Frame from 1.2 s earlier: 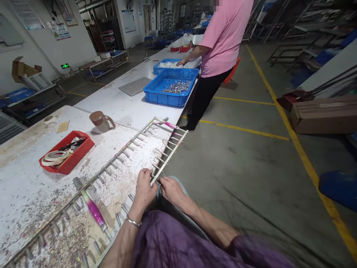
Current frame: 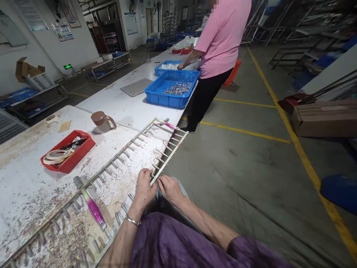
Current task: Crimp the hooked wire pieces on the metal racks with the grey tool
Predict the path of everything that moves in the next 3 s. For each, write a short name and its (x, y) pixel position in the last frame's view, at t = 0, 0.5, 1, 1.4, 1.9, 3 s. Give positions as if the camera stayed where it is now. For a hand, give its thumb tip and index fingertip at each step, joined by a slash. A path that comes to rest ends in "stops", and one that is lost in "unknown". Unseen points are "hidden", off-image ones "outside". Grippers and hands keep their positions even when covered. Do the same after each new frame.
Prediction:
right hand: (159, 179)/(157, 183) (159, 180)/(157, 184) (159, 180)/(157, 185) (159, 181)/(158, 185) (165, 186)/(158, 184) (163, 188)/(160, 189)

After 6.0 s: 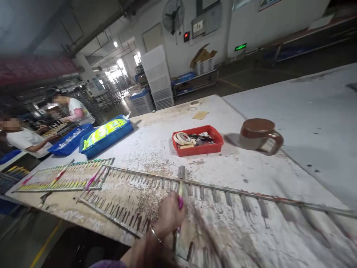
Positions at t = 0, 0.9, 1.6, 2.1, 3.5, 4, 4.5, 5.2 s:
long metal rack with pink crossbars: (180, 204) (132, 185) stops
grey T-shaped pipe hammer: hidden hidden outside (215, 267) (211, 257) (190, 251) (216, 266) (199, 253)
left hand: (183, 206)/(181, 204) (136, 179)/(133, 182) (163, 204)/(161, 206) (187, 223)/(188, 226) (190, 230)/(191, 237) stops

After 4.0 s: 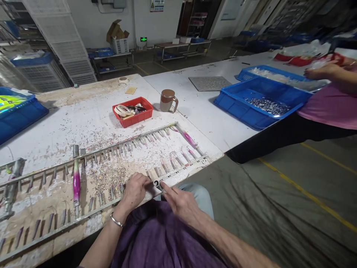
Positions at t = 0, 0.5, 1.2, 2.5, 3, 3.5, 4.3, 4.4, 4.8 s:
grey T-shaped pipe hammer: (158, 185) (173, 179) (163, 182) (160, 181) (174, 176) (167, 176) (165, 180) (171, 176) (170, 179)
right hand: (169, 194)/(160, 181) (177, 191)/(169, 177) (171, 191)/(162, 179) (172, 187)/(163, 176) (179, 186)/(172, 174) (175, 186)/(168, 175) stops

